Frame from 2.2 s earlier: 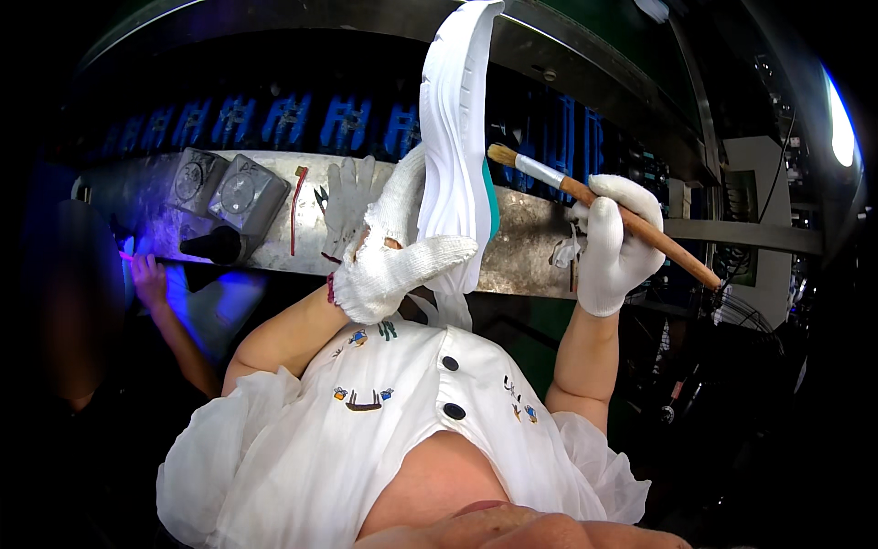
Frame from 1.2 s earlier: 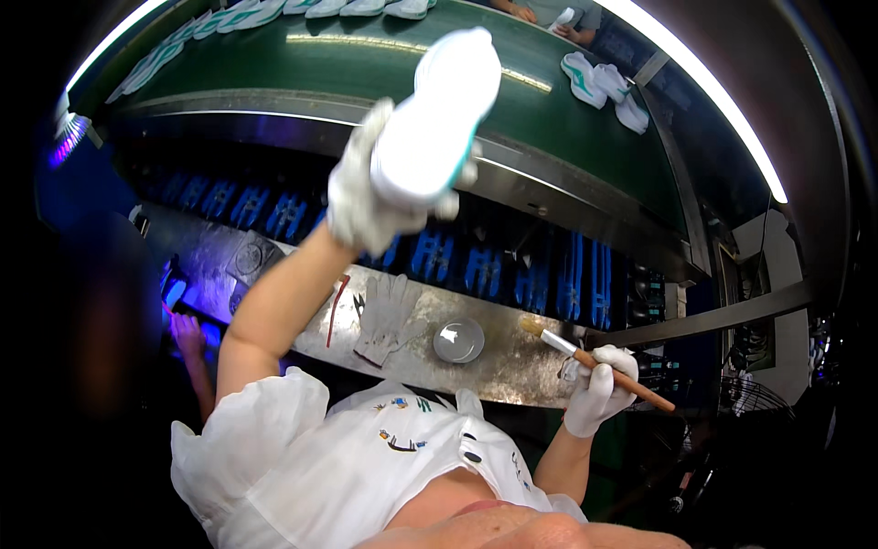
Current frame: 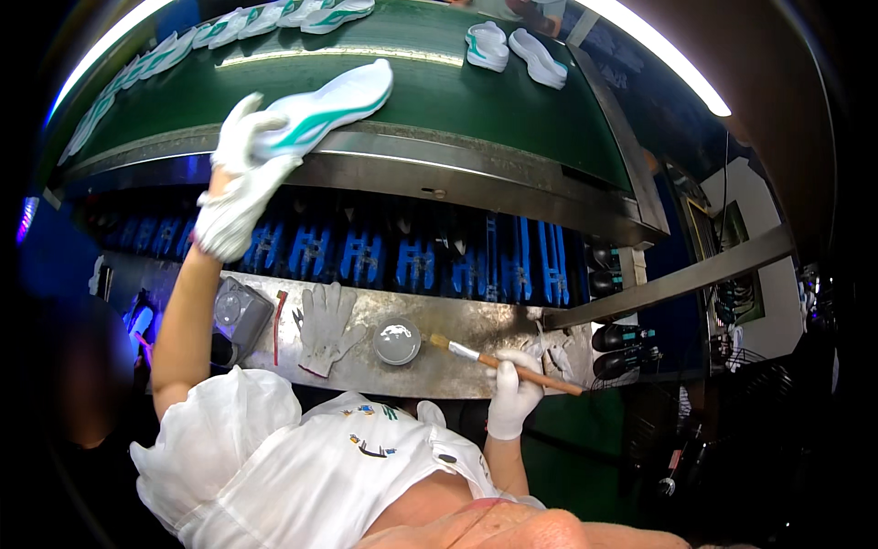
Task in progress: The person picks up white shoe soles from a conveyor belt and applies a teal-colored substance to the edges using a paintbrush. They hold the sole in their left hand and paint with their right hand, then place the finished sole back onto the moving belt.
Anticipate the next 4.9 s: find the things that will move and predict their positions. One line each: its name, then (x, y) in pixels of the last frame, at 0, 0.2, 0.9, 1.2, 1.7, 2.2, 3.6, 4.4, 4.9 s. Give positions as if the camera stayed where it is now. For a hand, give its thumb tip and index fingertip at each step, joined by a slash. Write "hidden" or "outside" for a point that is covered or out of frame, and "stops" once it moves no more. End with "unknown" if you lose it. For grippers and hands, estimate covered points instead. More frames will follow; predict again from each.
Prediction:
wooden-handled paintbrush: (505, 365) (508, 365) (511, 351) (504, 334) (485, 340) (497, 369) (507, 366) (502, 366) (531, 337)
white and teal shoe sole: (322, 110) (327, 108) (378, 259) (378, 283) (361, 268) (329, 245) (358, 7) stops
white and teal shoe sole: (486, 45) (486, 45) hidden hidden hidden hidden (339, 74) (306, 83) (358, 276)
left hand: (279, 136)/(279, 101) (242, 109)/(320, 104) (373, 354)/(373, 266) (370, 383)/(376, 287) (360, 351)/(366, 279) (302, 292)/(340, 256) (305, 72)/(304, 53) (259, 87)/(319, 66) (324, 301)/(395, 274)
right hand: (506, 363)/(504, 353) (505, 361)/(504, 351) (506, 347)/(511, 330) (505, 324)/(501, 308) (463, 328)/(464, 315) (485, 360)/(490, 346) (503, 362)/(504, 353) (505, 361)/(502, 352) (534, 335)/(536, 318)

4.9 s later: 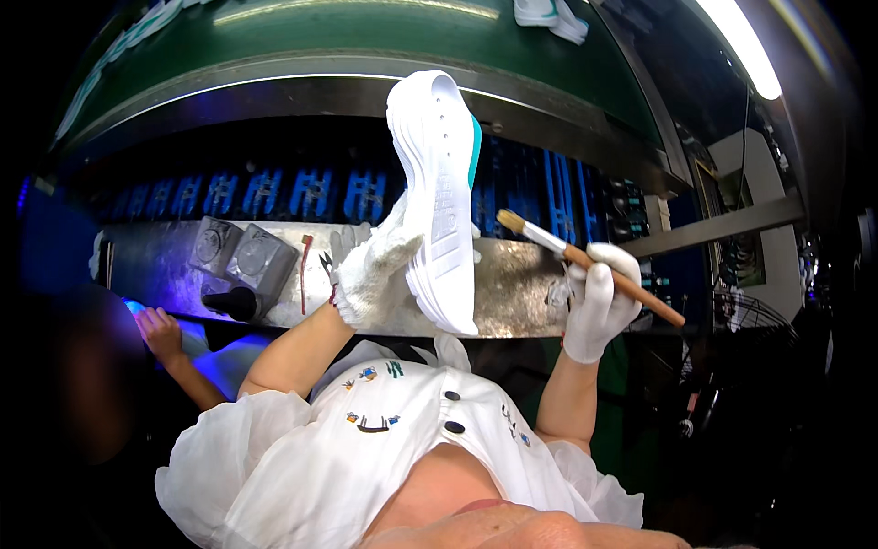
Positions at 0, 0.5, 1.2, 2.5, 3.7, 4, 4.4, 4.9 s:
wooden-handled paintbrush: (591, 265) (591, 244) (585, 227) (609, 229) (583, 209) (579, 257) (554, 271) (527, 272)
white and teal shoe sole: (436, 199) (451, 240) (446, 250) (420, 149) outside stops
white and teal shoe sole: (535, 11) (535, 11) (535, 11) (535, 11) (535, 11) outside (449, 7) (310, 63)
left hand: (400, 225)/(457, 203) (427, 300)/(449, 234) (402, 266)/(460, 250) (403, 138)/(474, 136) outside (512, 15)/outside (363, 57)/(362, 35) (271, 155)/(254, 130)
right hand: (595, 263)/(595, 247) (582, 237)/(586, 221) (573, 219)/(575, 203) (563, 221)/(601, 205) (560, 206)/(590, 181) (565, 252)/(580, 231) (545, 266)/(551, 248) (516, 271)/(519, 248)

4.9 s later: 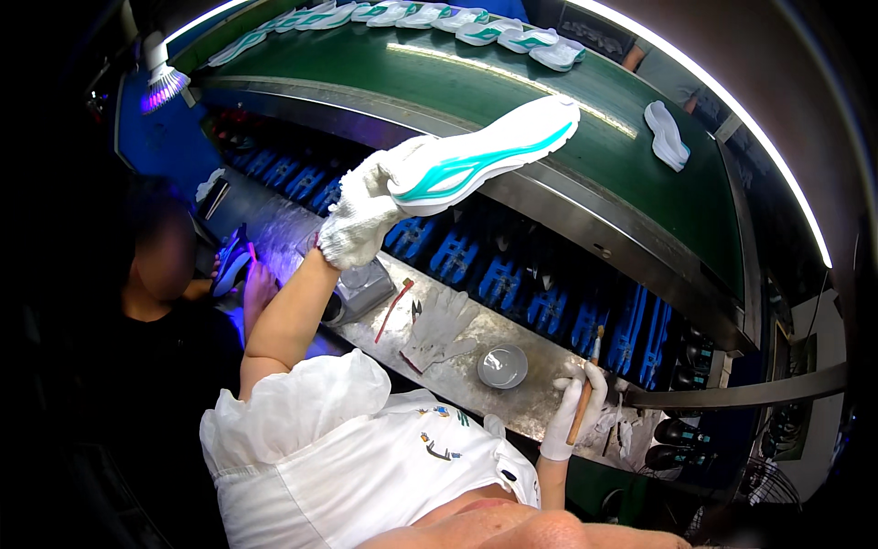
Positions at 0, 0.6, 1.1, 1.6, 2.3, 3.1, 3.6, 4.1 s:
wooden-handled paintbrush: (586, 387) (526, 377) (531, 398) (617, 399) (613, 366) (584, 401) (632, 423) (623, 425)
white and teal shoe sole: (483, 155) (504, 162) (519, 168) (525, 263) (529, 296) (521, 283) (508, 230) (561, 54)
left hand: (416, 205)/(410, 178) (530, 121)/(563, 117) (508, 124)/(561, 141) (523, 315)/(521, 256) (513, 378)/(520, 301) (520, 321)/(521, 276) (443, 210)/(527, 239) (582, 66)/(594, 80)
right hand: (577, 383)/(588, 364) (524, 376)/(528, 371) (523, 385)/(530, 379) (625, 403)/(630, 388) (600, 354)/(607, 344) (573, 377)/(573, 368) (640, 434)/(650, 414) (624, 422)/(626, 413)

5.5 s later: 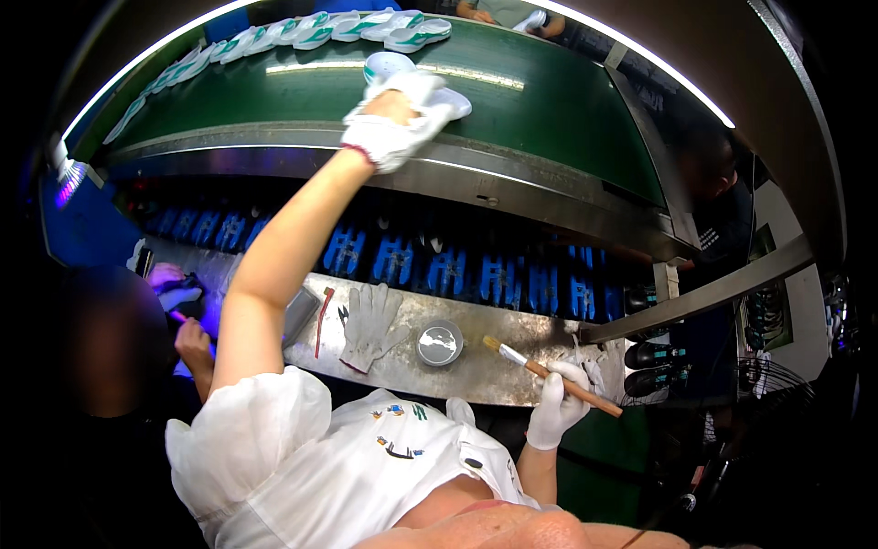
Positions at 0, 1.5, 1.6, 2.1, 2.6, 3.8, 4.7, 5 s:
wooden-handled paintbrush: (551, 376) (534, 371) (535, 372) (526, 376) (520, 373) (534, 367) (541, 311) (523, 319)
white and teal shoe sole: (416, 86) (401, 102) (359, 92) (343, 93) (308, 97) (403, 233) (426, 262) (418, 256)
left hand: (438, 105)/(429, 78) (373, 138)/(372, 125) (296, 100)/(297, 83) (414, 105)/(396, 92) (255, 89)/(304, 86) (378, 288)/(389, 243) (392, 306)/(410, 273) (388, 292)/(410, 267)
right hand: (549, 376)/(552, 366) (533, 368)/(533, 358) (532, 370)/(533, 359) (520, 371)/(524, 363) (514, 369)/(517, 361) (547, 372)/(547, 354) (537, 305)/(543, 292) (507, 309)/(511, 298)

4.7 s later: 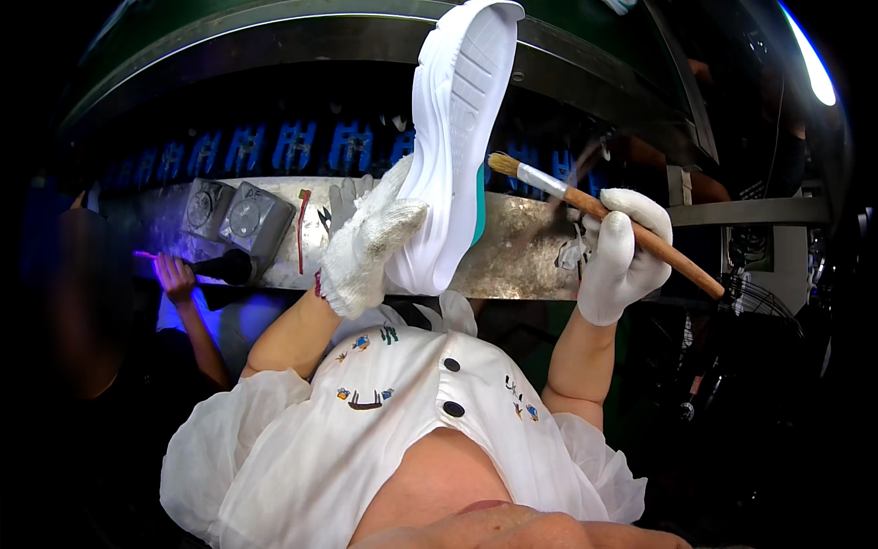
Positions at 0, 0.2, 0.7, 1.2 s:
wooden-handled paintbrush: (606, 217) (592, 227) (597, 282) (602, 278)
white and teal shoe sole: (457, 148) (445, 141) (412, 120) outside
left hand: (418, 209)/(423, 162) (411, 191)/(424, 155) (354, 143)/(400, 124) outside
right hand: (602, 209)/(608, 194) (571, 212)/(577, 200) (583, 273)/(589, 258) (605, 278)/(601, 264)

